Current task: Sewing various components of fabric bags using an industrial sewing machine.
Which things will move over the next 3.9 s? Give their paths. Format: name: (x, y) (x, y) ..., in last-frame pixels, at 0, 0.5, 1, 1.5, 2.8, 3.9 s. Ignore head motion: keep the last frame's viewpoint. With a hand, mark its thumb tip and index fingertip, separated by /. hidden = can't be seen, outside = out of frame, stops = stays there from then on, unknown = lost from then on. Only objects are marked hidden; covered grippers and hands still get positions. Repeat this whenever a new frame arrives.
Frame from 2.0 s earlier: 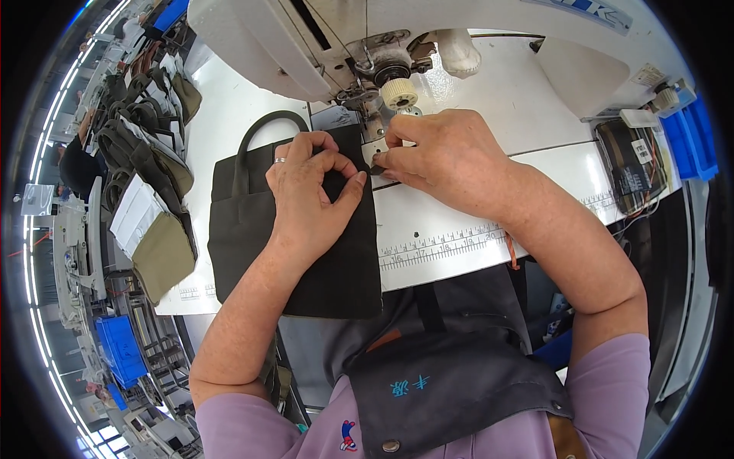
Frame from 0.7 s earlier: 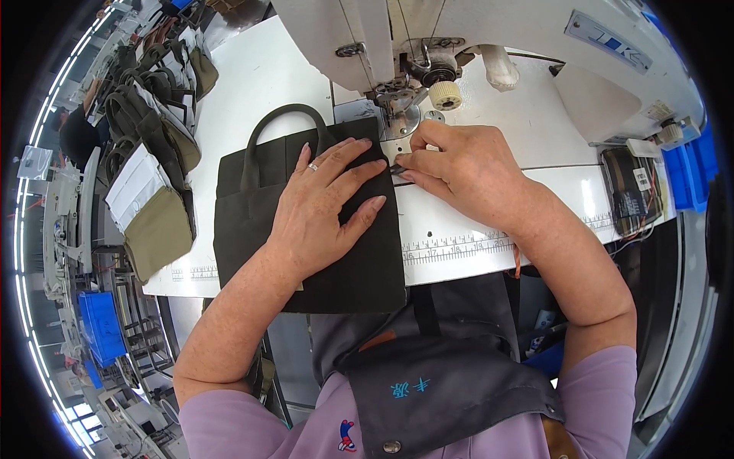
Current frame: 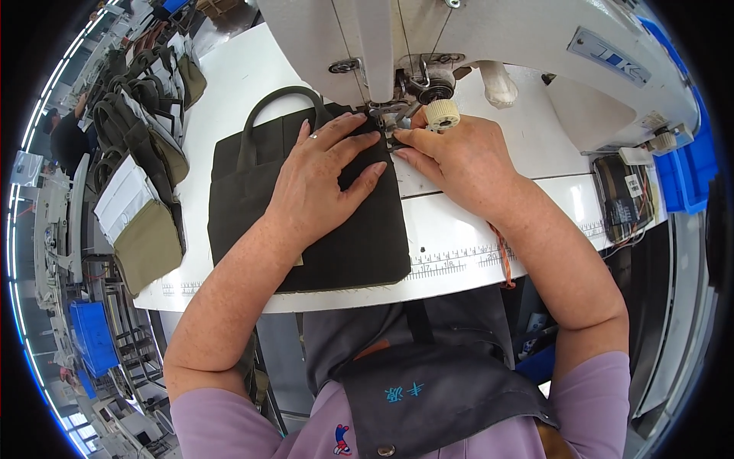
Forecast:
dark olive fabric bag with handles: (307, 199) (306, 192) (306, 188) (304, 185) (307, 187) (309, 181)
black thread snips with orange cord: (404, 145) (404, 140) (419, 141) (433, 137) (465, 89) (423, 147)
left hand: (374, 169)/(373, 135) (371, 163)/(373, 134) (371, 159)/(373, 131) (372, 159)/(369, 130) (372, 164)/(370, 129) (382, 186)/(360, 186)
right hand: (404, 157)/(411, 142) (401, 150)/(411, 136) (411, 150)/(414, 130) (422, 146)/(430, 127) (442, 84)/(420, 81) (417, 154)/(416, 141)

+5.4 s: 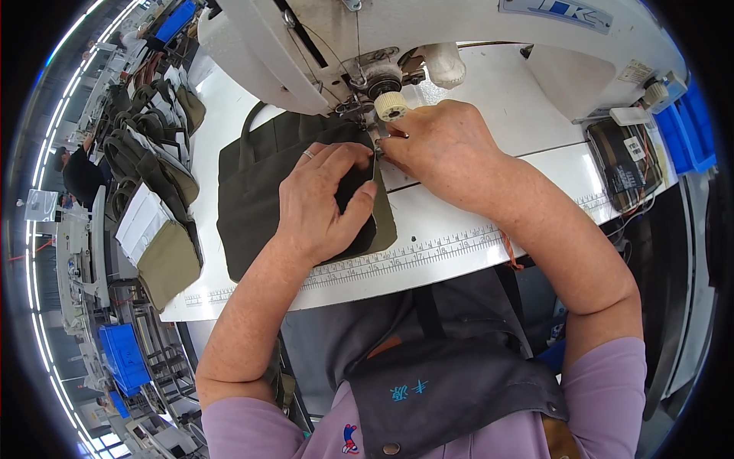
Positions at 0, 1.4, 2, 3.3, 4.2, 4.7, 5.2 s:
dark olive fabric bag with handles: (304, 189) (311, 196) (308, 198) (293, 169) stops
black thread snips with orange cord: (397, 134) (397, 135) (396, 136) (420, 157) (434, 206) (435, 194) (425, 209)
left hand: (362, 188)/(358, 172) (346, 227)/(364, 177) (376, 240)/(367, 163) (370, 205)/(363, 138) (368, 215)/(375, 203) (375, 216)/(377, 208) (362, 211)/(366, 188)
right hand: (408, 155)/(405, 148) (404, 157)/(405, 151) (405, 155)/(404, 149) (422, 157)/(392, 135) (420, 213)/(403, 205) (421, 209)/(404, 195) (403, 198)/(395, 192)

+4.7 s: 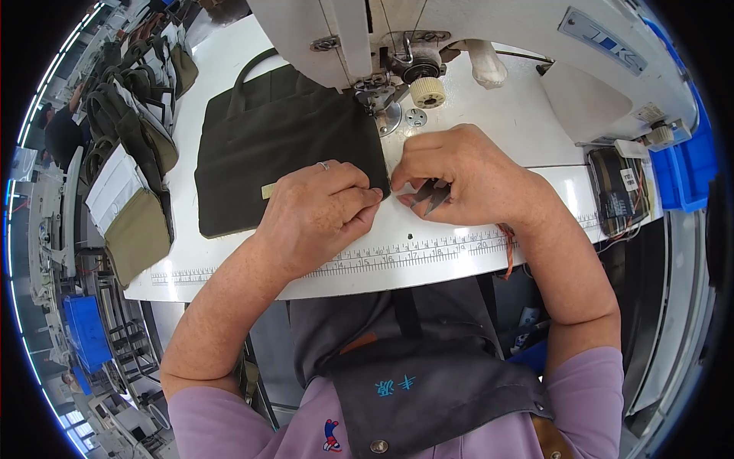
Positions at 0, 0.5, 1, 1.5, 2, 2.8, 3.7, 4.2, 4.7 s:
dark olive fabric bag with handles: (291, 147) (287, 144) (284, 141) (273, 105) (271, 110) (284, 205) (301, 219) (305, 220) (309, 221)
black thread snips with orange cord: (435, 193) (424, 206) (430, 203) (415, 156) (415, 157) (412, 154) (447, 240) (438, 298) (428, 296)
left hand: (368, 207)/(372, 199) (355, 200)/(364, 177) (337, 206)/(373, 190) (331, 139)/(366, 129) (324, 133)/(363, 118) (358, 167)/(368, 128) (378, 188)/(364, 130) (371, 312)/(366, 292) (372, 313)/(369, 303)
right hand: (418, 205)/(404, 189) (402, 192)/(395, 185) (402, 197)/(397, 187) (414, 161)/(384, 128) (409, 160)/(388, 126) (405, 156)/(385, 124) (431, 242)/(432, 232) (393, 310)/(381, 288) (388, 300)/(391, 312)

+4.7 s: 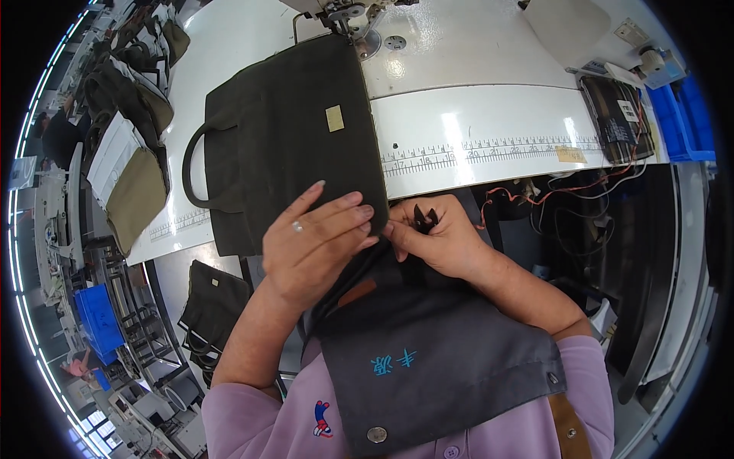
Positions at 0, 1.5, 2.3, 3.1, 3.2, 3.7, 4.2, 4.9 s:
dark olive fabric bag with handles: (296, 146) (288, 149) (278, 103) (267, 55) (267, 56) (264, 47) (265, 41) (252, 64)
black thread snips with orange cord: (424, 221) (409, 270) (404, 192) (398, 100) (403, 106) (403, 90) (399, 87) (396, 86)
left hand: (365, 240)/(360, 225) (318, 232)/(341, 174) (358, 118)/(362, 77) (340, 61)/(337, 50) (347, 89)/(346, 73) (341, 84)/(349, 73) (340, 65)/(347, 56) (338, 67)/(345, 54)
right hand: (382, 227)/(386, 241) (399, 229)/(390, 222) (396, 169)/(396, 158) (375, 94)/(369, 85) (379, 98)/(374, 87) (399, 94)/(370, 67) (397, 90)/(370, 59) (393, 90)/(369, 59)

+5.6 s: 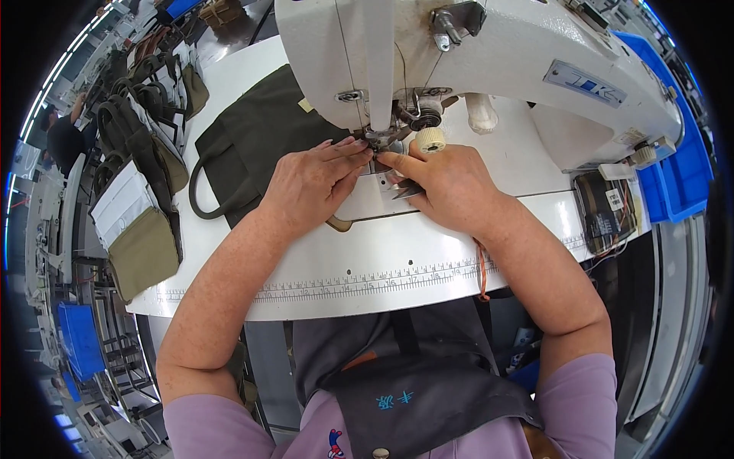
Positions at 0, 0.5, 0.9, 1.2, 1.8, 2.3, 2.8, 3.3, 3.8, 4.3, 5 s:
dark olive fabric bag with handles: (273, 149) (296, 234) (300, 236) (296, 228) (295, 224) (297, 225) (297, 225) (298, 222) (297, 183) (296, 186) (290, 157)
black thread snips with orange cord: (409, 188) (409, 183) (407, 181) (418, 181) (412, 202) (400, 210) (412, 206) (415, 226) (418, 199) (413, 226) (409, 200)
left hand: (352, 168)/(366, 153) (362, 209)/(364, 165) (369, 212)/(369, 166) (370, 208)/(372, 156) (373, 224)/(357, 222) (364, 225)/(368, 213) (371, 236)/(379, 212) (364, 240)/(376, 206) (358, 182)/(371, 156) (359, 234)/(365, 191) (356, 183)/(362, 148)
right hand: (407, 191)/(389, 159) (406, 188)/(385, 155) (403, 187)/(385, 155) (411, 183)/(405, 156) (413, 202)/(409, 194) (406, 212)/(409, 208) (413, 214)/(405, 192) (413, 227)/(394, 202) (421, 197)/(408, 175) (404, 217)/(393, 201) (404, 205)/(389, 167)

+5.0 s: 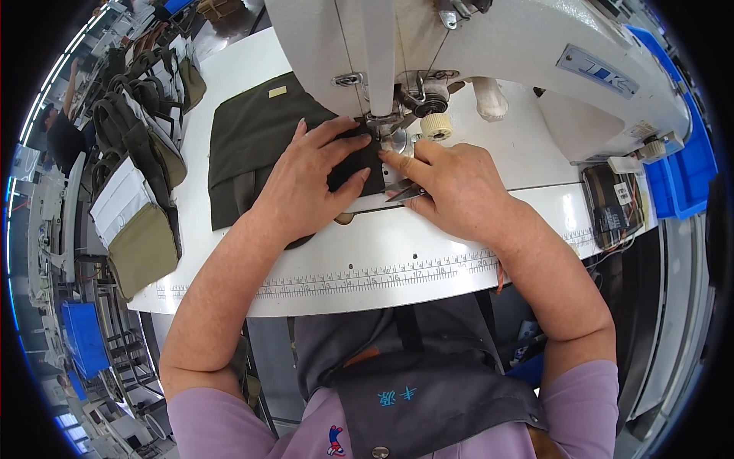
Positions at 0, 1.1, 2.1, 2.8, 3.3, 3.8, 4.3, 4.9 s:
dark olive fabric bag with handles: (289, 149) (279, 230) (154, 403) (204, 364) (195, 364) stops
black thread snips with orange cord: (412, 192) (432, 172) (459, 149) (467, 149) (463, 161) (455, 167) (449, 170) (379, 219)
left hand: (356, 174)/(363, 139) (345, 342)/(353, 263) (140, 398)/(153, 399) (185, 373)/(191, 377) (151, 342)/(138, 344) (134, 146)/(118, 158) (68, 204)/(84, 206) (79, 192)/(96, 195)
right hand: (407, 197)/(391, 158) (427, 181)/(406, 155) (446, 152)/(429, 137) (450, 152)/(434, 136) (459, 165)/(428, 146) (454, 174)/(424, 153) (453, 175)/(424, 156) (368, 225)/(335, 210)

